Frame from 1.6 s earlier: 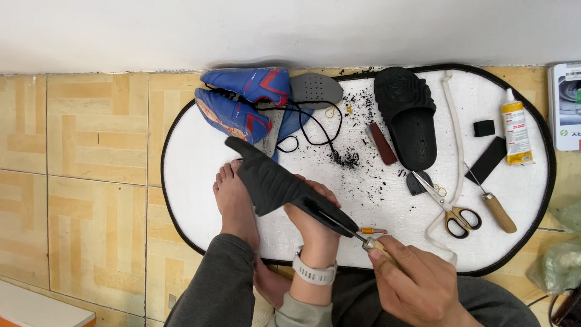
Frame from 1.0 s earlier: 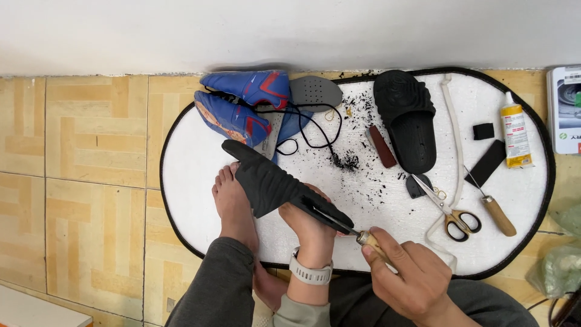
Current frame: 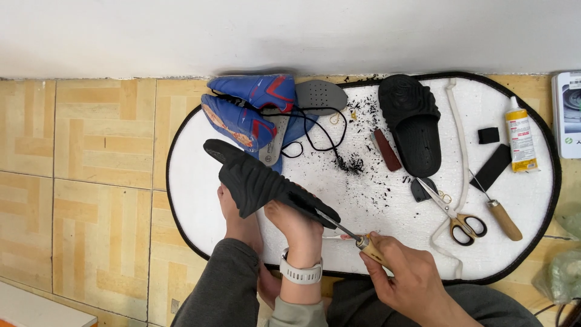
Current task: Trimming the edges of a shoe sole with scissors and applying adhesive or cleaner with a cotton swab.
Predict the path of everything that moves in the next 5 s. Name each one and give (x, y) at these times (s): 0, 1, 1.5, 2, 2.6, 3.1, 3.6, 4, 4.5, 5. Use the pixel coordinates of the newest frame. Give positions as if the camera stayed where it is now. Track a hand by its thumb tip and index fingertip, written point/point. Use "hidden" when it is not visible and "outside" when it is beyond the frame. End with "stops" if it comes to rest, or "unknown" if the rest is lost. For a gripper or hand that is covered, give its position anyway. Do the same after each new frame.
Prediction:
black slide sandal: (271, 186) (282, 182) (295, 156) (267, 155) (310, 207) (315, 183) (308, 181) (309, 184) (303, 181) (321, 192)
wooden-handled carving tool: (363, 243) (361, 243) (358, 244) outside outside (365, 290) (364, 281) (365, 272) (363, 286) (357, 280)
left hand: (252, 182)/(241, 169) (281, 189)/(294, 185) (278, 165)/(299, 164) (243, 162)/(290, 165) (303, 209)/(326, 220) (300, 186)/(323, 189) (291, 186)/(314, 185) (292, 188)/(316, 191) (291, 186)/(312, 187) (322, 197)/(341, 212)
right hand: (368, 257)/(374, 240) (365, 257)/(371, 242) (355, 263)/(365, 247) outside outside (369, 310)/(369, 286) (372, 297)/(368, 277) (372, 291)/(368, 267) (366, 306)/(368, 285) (359, 296)/(363, 275)

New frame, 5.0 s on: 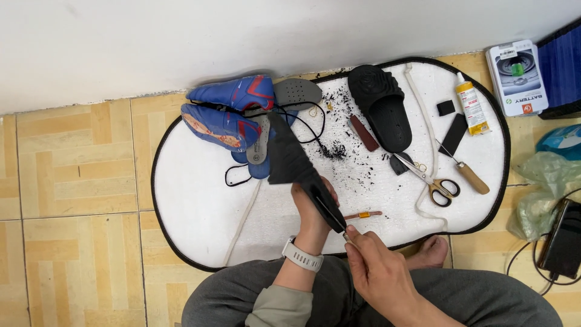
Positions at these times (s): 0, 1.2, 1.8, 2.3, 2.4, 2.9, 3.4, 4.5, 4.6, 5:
left hand: (302, 176)/(321, 185) (309, 174)/(315, 170) (303, 174)/(316, 172) (306, 174)/(317, 172) (307, 173)/(315, 170) (309, 174)/(319, 170) (308, 175)/(320, 173) (313, 173)/(323, 169) (310, 171)/(320, 168) (294, 168)/(307, 162)
right hand: (350, 248)/(350, 228) (353, 248)/(349, 238) (350, 244)/(346, 236) (350, 243)/(345, 234) (351, 241)/(343, 235) (353, 244)/(345, 235) (348, 240)/(345, 229) (346, 247)/(344, 237) (346, 246)/(347, 236) (356, 253)/(355, 242)

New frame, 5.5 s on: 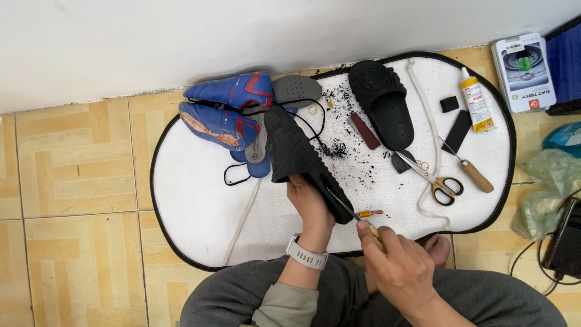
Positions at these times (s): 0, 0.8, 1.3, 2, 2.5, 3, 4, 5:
black slide sandal: (302, 163) (293, 165) (295, 164) (303, 158) (303, 178) (326, 178) (292, 170) (286, 182)
wooden-handled carving tool: (362, 223) (360, 223) (365, 225) (367, 235) (391, 222) (380, 230) (375, 235) (348, 240)
left hand: (290, 173)/(308, 165) (282, 172)/(304, 168) (290, 171)/(308, 165) (306, 176)/(307, 167) (306, 203)/(311, 188) (326, 202)/(327, 192) (299, 185)/(307, 172) (275, 186)/(292, 180)
right hand: (374, 241)/(363, 221) (370, 239)/(361, 224) (374, 241)/(366, 227) (377, 254)/(368, 234) (390, 243)/(390, 217) (359, 244)/(350, 218) (376, 251)/(381, 227) (353, 247)/(356, 241)

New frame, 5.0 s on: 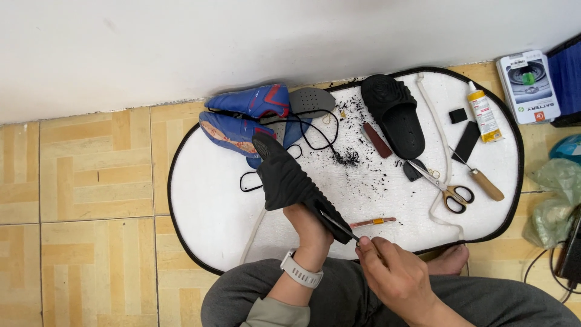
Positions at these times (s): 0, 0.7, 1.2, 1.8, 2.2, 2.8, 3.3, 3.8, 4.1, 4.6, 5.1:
black slide sandal: (298, 188) (288, 182) (274, 181) (277, 183) (295, 181) (292, 182) (301, 183) (302, 183) (296, 181) (289, 181) (301, 182)
left hand: (288, 192)/(303, 186) (279, 185)/(299, 183) (276, 188)/(291, 186) (282, 186)/(301, 187) (291, 189)/(310, 191) (289, 184)/(307, 186) (300, 189)/(314, 184) (301, 190)/(316, 186) (291, 185)/(310, 184) (290, 183)/(305, 183) (301, 185)/(317, 187)
right hand: (364, 249)/(367, 242) (363, 244)/(366, 238) (361, 243)/(370, 248) (364, 255)/(364, 239) (363, 237)/(368, 237) (363, 241)/(369, 241) (367, 238)/(371, 234) (365, 241)/(370, 232) (367, 241)/(372, 233) (368, 249)/(371, 240) (368, 241)/(371, 237)

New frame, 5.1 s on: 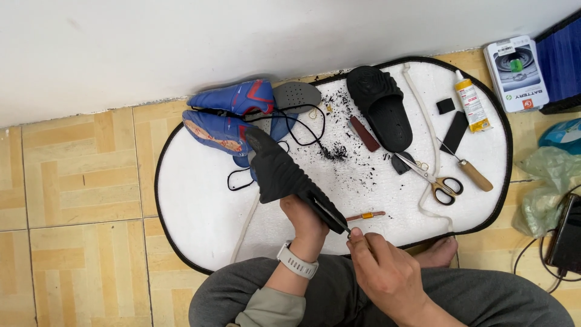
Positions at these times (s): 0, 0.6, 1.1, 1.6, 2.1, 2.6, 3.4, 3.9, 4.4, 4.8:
black slide sandal: (290, 180) (291, 176) (283, 177) (300, 176) (292, 175) (286, 176) (293, 174) (298, 172) stops
left hand: (290, 183)/(307, 184) (287, 184)/(303, 182) (278, 181)/(297, 180) (291, 183)/(312, 180) (288, 183)/(305, 180) (288, 180)/(306, 179) (286, 178)/(305, 176) (289, 176)/(312, 175) (291, 177)/(313, 176) (291, 181)/(309, 176)
right hand: (357, 239)/(359, 235) (357, 239)/(362, 229) (357, 240)/(359, 231) (357, 234)/(360, 221) (357, 238)/(361, 226) (361, 245)/(363, 231) (360, 240)/(363, 230) (358, 238)/(362, 224) (356, 235)/(358, 225) (351, 235)/(355, 225)

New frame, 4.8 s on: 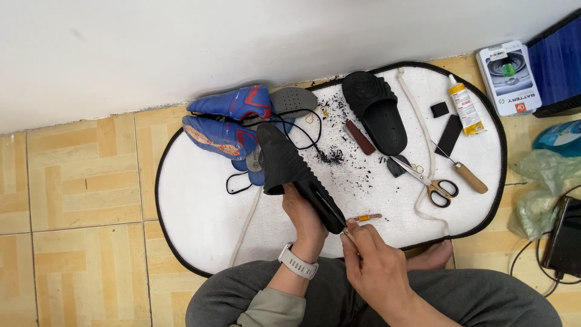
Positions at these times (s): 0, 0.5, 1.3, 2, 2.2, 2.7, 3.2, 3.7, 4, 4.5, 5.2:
right hand: (347, 238)/(351, 228) (349, 243)/(351, 236) (352, 235)/(355, 222) (355, 247)/(357, 232) (358, 245)/(360, 231) (350, 238)/(353, 224) (355, 239)/(357, 226) (354, 242)/(358, 226) (358, 247)/(362, 234) (355, 238)/(359, 223) (348, 233)/(351, 214)

